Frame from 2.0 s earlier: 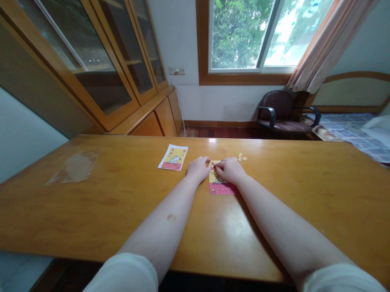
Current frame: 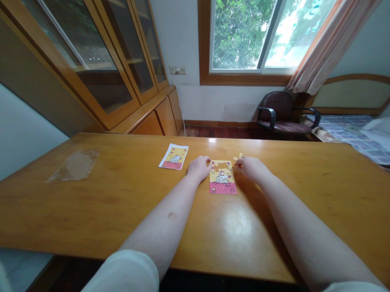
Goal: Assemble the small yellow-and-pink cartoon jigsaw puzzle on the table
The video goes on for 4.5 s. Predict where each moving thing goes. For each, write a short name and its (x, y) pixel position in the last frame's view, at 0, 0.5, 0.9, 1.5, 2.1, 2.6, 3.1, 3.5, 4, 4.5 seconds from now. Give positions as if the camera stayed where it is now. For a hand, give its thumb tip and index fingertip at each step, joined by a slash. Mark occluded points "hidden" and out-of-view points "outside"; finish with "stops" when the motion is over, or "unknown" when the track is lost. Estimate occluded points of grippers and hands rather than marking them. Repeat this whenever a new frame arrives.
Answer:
yellow puzzle piece: hidden (241, 169) (238, 167) (227, 169) (219, 172) (218, 171) (217, 170) stops
right hand: (238, 167)/(235, 167) (242, 170)/(240, 171) (241, 172)/(238, 170) (228, 174)/(227, 171) (218, 177)/(221, 181) (218, 178)/(219, 179) (217, 178)/(216, 177) (216, 178)/(216, 175) (215, 178)/(216, 174) (225, 170)/(224, 171)

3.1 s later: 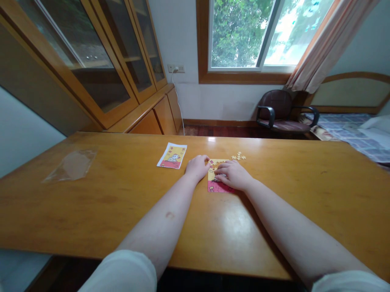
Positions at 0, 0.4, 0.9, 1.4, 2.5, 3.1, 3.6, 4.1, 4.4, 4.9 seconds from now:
right hand: (215, 177)/(215, 177) (214, 177)/(214, 174) (214, 177)/(214, 173) (224, 169)/(222, 170) (217, 173)/(216, 170) (216, 175)/(214, 168) (216, 175)/(215, 167) (242, 155)/(241, 153) (237, 156)/(237, 154) (234, 158)/(235, 159)

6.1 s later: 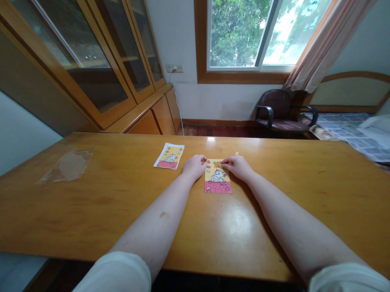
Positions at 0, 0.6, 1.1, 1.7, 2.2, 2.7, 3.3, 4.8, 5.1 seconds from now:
left hand: (207, 163)/(206, 162) (206, 162)/(206, 162) (206, 163)/(206, 162) (207, 163)/(206, 162) (206, 163)/(206, 162) (207, 162)/(206, 162) (207, 162)/(206, 162) (221, 174)/(218, 160) (221, 175)/(218, 161)

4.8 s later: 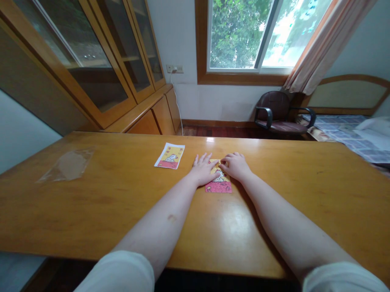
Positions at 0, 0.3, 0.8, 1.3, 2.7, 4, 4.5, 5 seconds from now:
left hand: (221, 174)/(219, 161) (221, 175)/(218, 161) (221, 175)/(218, 161) (221, 175)/(218, 161) (221, 175)/(218, 161) (221, 175)/(218, 161) (221, 172)/(218, 159) (215, 164)/(212, 156)
right hand: (220, 164)/(222, 164) (221, 163)/(223, 165) (223, 161)/(224, 163) (220, 162)/(221, 161) (224, 163)/(224, 165) (222, 164)/(221, 164) (244, 153)/(242, 152) (231, 160)/(229, 161)

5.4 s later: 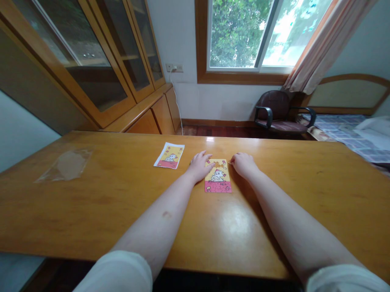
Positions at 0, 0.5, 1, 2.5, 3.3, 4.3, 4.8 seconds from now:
yellow puzzle piece: (231, 161) (229, 164) (229, 164) (223, 166) stops
left hand: (214, 164)/(211, 156) (214, 164)/(211, 156) (214, 165)/(212, 157) (218, 173)/(216, 163) (217, 171)/(218, 167) (217, 171)/(217, 165) (211, 164)/(212, 159)
right hand: (231, 162)/(232, 163) (230, 165)/(231, 165) (231, 165)/(232, 165) (222, 167)/(224, 173) (223, 162)/(224, 168) (225, 160)/(226, 165) (236, 167)/(236, 164)

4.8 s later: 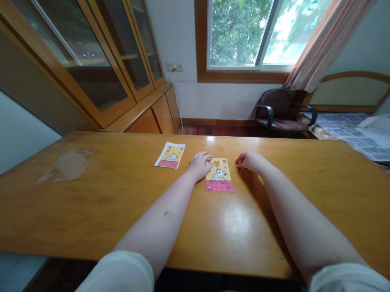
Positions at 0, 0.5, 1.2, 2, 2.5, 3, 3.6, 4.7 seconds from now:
yellow puzzle piece: (238, 162) (233, 163) (225, 161) (223, 164) (222, 166) (217, 165) stops
right hand: (237, 166)/(237, 164) (234, 168)/(235, 167) (226, 163)/(224, 164) (224, 167)/(222, 169) (222, 167)/(223, 173) (218, 170)/(216, 169) (217, 169)/(215, 166) (220, 165)/(219, 165)

